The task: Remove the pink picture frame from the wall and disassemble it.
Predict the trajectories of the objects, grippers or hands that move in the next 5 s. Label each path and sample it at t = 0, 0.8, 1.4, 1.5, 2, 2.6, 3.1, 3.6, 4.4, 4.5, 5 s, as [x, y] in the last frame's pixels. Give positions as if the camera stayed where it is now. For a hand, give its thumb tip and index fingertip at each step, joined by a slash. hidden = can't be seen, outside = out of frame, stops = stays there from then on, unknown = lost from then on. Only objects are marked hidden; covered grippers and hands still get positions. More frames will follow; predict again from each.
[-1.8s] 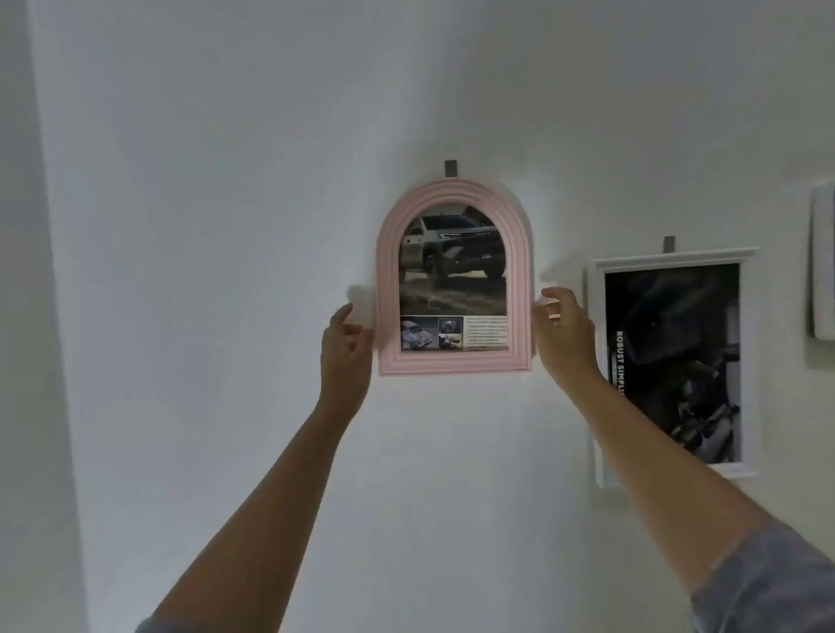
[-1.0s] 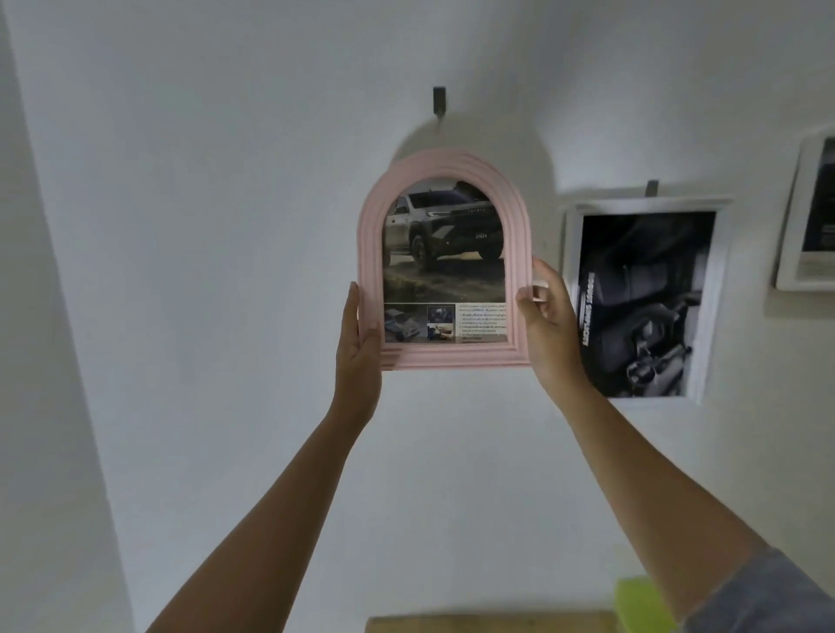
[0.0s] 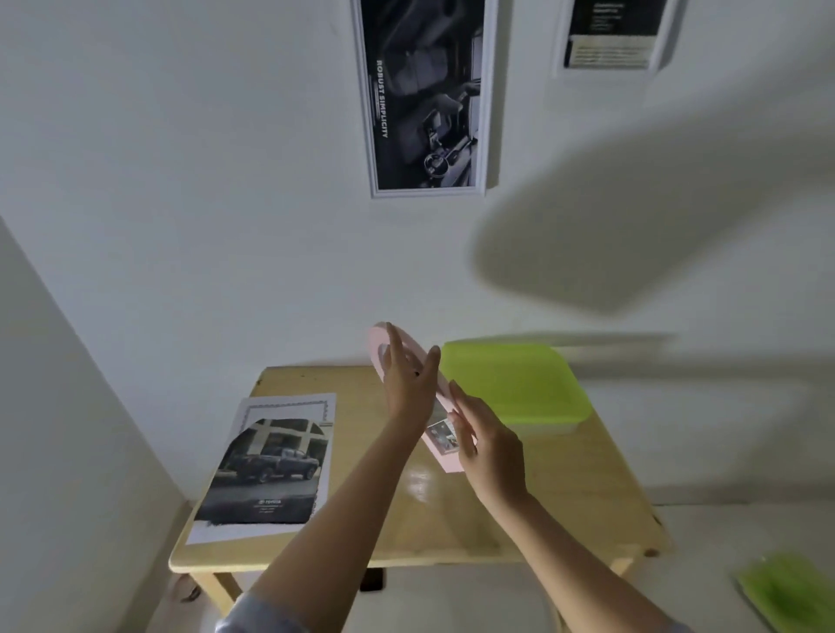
pink arched picture frame: [424, 398] [347, 443] [404, 493] [409, 493] [404, 495] [400, 486] [401, 485] [395, 487] [390, 485] stops
brown arched backing board: hidden [341, 435] [400, 484] [406, 484] [403, 486] [400, 483] [404, 492] [397, 490] [392, 484] stops
left hand: [435, 346]/[389, 319] [296, 390]/[307, 382] [362, 454]/[357, 441] [368, 456]/[360, 442] [374, 469]/[355, 450] [387, 564]/[347, 480] [390, 562]/[348, 480] [385, 569]/[339, 485] [383, 564]/[334, 486] stops
right hand: [457, 414]/[451, 383] [399, 428]/[407, 410] [448, 478]/[457, 463] [452, 479]/[461, 463] [447, 487]/[458, 469] [407, 443]/[405, 427] [396, 435]/[407, 429] [386, 433]/[398, 427] [391, 438]/[399, 418] [391, 437]/[403, 418] [421, 470]/[435, 439]

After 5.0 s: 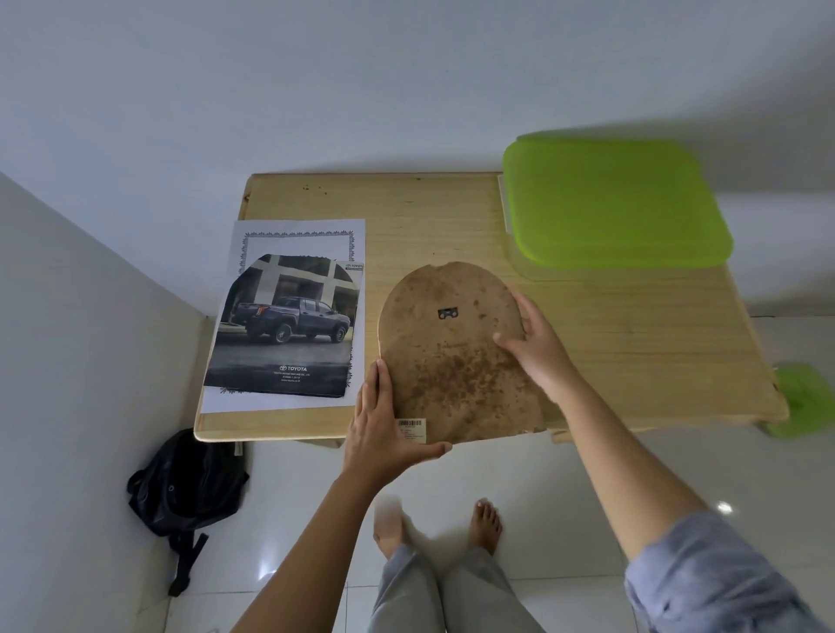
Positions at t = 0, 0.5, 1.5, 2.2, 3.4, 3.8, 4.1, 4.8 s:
pink arched picture frame: [459, 356] [441, 358] [456, 357] [461, 359] [451, 362] [452, 359] [450, 360] [456, 353]
brown arched backing board: [457, 355] [522, 367] [605, 374] [612, 369] stops
arched print of silver truck with dashboard photos on reverse: hidden [482, 362] [482, 362] [482, 362] [446, 369] [463, 363] [566, 370] [622, 374]
left hand: [453, 443]/[377, 355] [456, 445]/[380, 356] [455, 444]/[386, 357] [456, 445]/[388, 359] [451, 446]/[384, 360] [455, 446]/[387, 359] [457, 451]/[393, 358] [445, 434]/[382, 382]
right hand: [492, 334]/[509, 291] [570, 357]/[592, 324] [539, 371]/[543, 335] [541, 365]/[545, 331] [474, 385]/[502, 352] [495, 379]/[524, 337] [585, 396]/[623, 354] [569, 396]/[573, 362]

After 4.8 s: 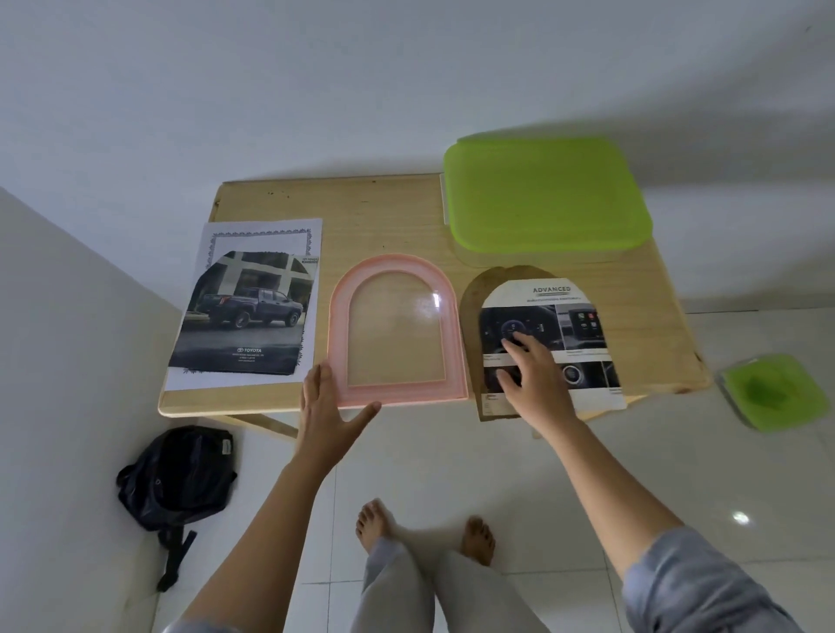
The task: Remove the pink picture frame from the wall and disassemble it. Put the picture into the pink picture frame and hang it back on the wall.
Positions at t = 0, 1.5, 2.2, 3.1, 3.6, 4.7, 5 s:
arched print of silver truck with dashboard photos on reverse: [548, 347] [654, 331] stops
dark blue Toyota pickup picture: [244, 313] [244, 313] [244, 313] [240, 315] [217, 280] [311, 270] [339, 301]
left hand: [381, 404]/[327, 359] [377, 401]/[328, 368] [210, 347]/[175, 321] [217, 359]/[183, 325] [214, 249]/[205, 215] [240, 198]/[247, 166] [266, 237]/[276, 213]
right hand: [500, 369]/[505, 339] [566, 360]/[596, 332] [308, 322]/[318, 291] [286, 312]/[298, 298] [262, 278]/[263, 247] [370, 267]/[385, 240] [405, 303]/[408, 291]

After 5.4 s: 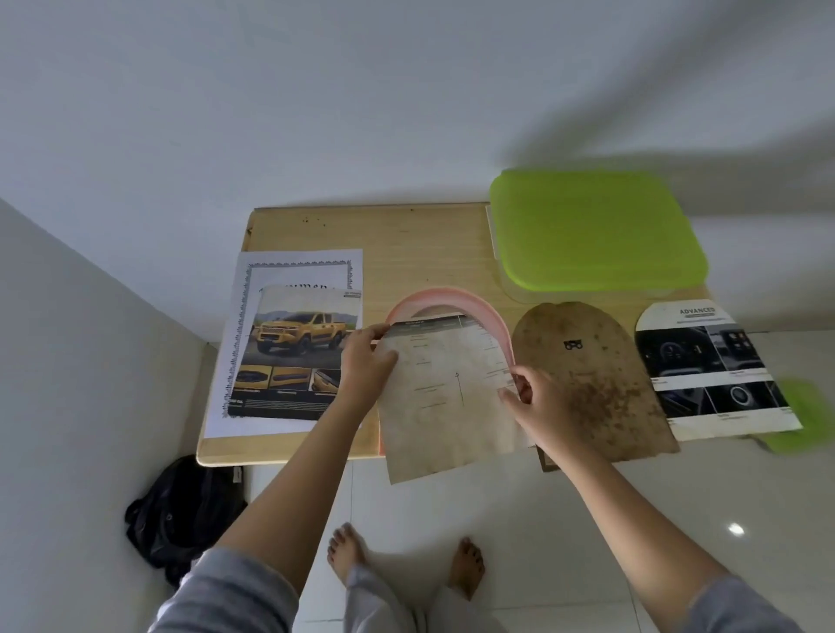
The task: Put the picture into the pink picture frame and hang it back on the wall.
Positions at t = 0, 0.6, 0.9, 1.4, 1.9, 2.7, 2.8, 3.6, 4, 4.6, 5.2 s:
brown arched backing board: [590, 384] [590, 384] [590, 384] [590, 384] [590, 384] [584, 386] [582, 385] [576, 387] [586, 389] [567, 387] [510, 394]
dark blue Toyota pickup picture: [449, 395] [443, 387] [448, 377] [445, 370] [430, 368] [412, 367] stops
left hand: [394, 349]/[391, 327] [445, 410]/[422, 362] [446, 392]/[424, 345] [427, 376]/[401, 345] [397, 385]/[364, 348] [566, 396]/[532, 360] [558, 392]/[527, 357] [551, 388]/[527, 355] [552, 362]/[534, 338] [518, 366]/[512, 332] [448, 366]/[447, 337]
right hand: [500, 391]/[506, 373] [454, 419]/[459, 380] [461, 406]/[467, 368] [477, 397]/[491, 363] [465, 395]/[491, 360] [575, 420]/[591, 390] [577, 415]/[593, 384] [622, 395]/[651, 378] [644, 389]/[662, 379] [620, 393]/[633, 381] [567, 403]/[580, 385]

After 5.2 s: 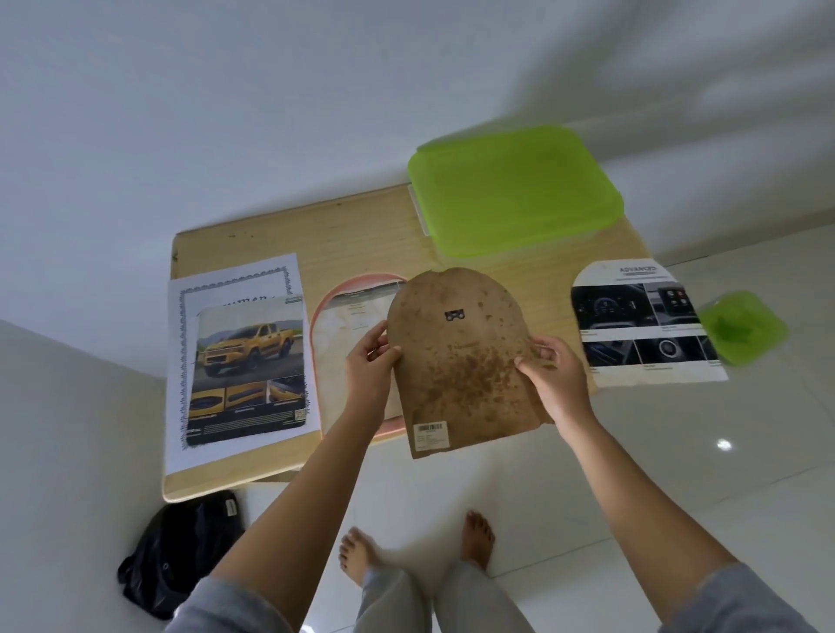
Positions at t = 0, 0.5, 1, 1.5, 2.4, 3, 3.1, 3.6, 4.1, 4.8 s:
brown arched backing board: [465, 363] [385, 371] [385, 369] [382, 369] [378, 355] stops
left hand: [396, 348]/[391, 321] [325, 366]/[312, 347] [333, 368]/[314, 349] [368, 395]/[312, 356] [362, 399]/[314, 362] [357, 389]/[314, 355] [351, 369]/[315, 339] [366, 347]/[344, 322] [364, 342]/[346, 316] [367, 323]/[348, 294]
right hand: [516, 358]/[526, 339] [438, 357]/[449, 333] [437, 362]/[451, 333] [425, 376]/[447, 332] [414, 389]/[449, 335] [418, 383]/[446, 332] [420, 363]/[439, 322] [388, 349]/[406, 326] [392, 342]/[403, 319] [387, 321]/[389, 292]

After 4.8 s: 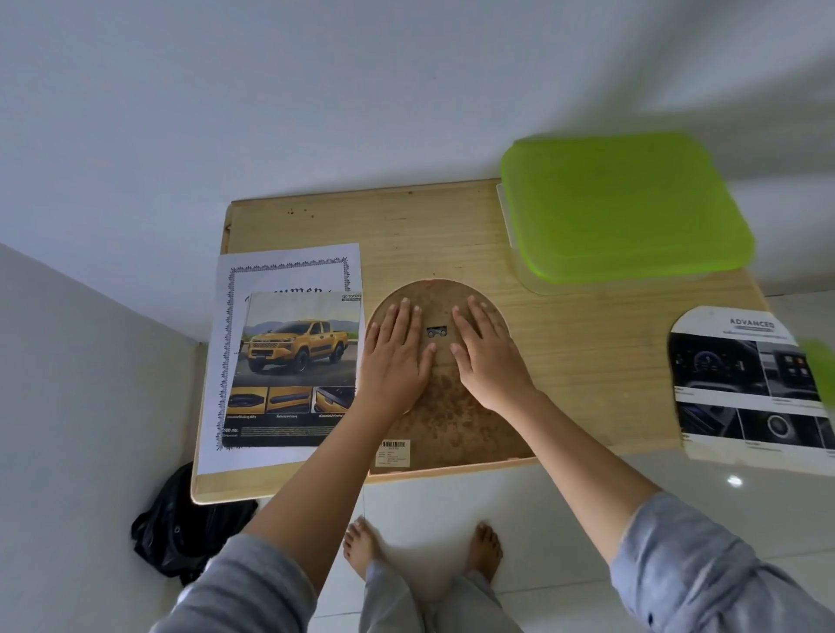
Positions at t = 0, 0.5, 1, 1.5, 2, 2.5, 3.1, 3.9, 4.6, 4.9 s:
pink arched picture frame: [441, 378] [441, 378] [441, 378] [447, 385] [453, 336] [385, 267] [249, 310] hidden hidden hidden
brown arched backing board: [441, 377] [442, 382] [440, 385] [448, 389] [455, 342] hidden hidden hidden hidden hidden
left hand: [431, 339]/[414, 301] [438, 413]/[415, 370] [436, 416]/[412, 378] [438, 423]/[411, 380] [485, 295]/[467, 249] [387, 235]/[335, 173] [77, 237]/[77, 217] unknown
right hand: [453, 340]/[458, 305] [458, 409]/[471, 377] [488, 405]/[506, 364] [527, 382]/[521, 363] [531, 344]/[538, 305] [428, 337]/[417, 281] [321, 301]/[313, 264] unknown

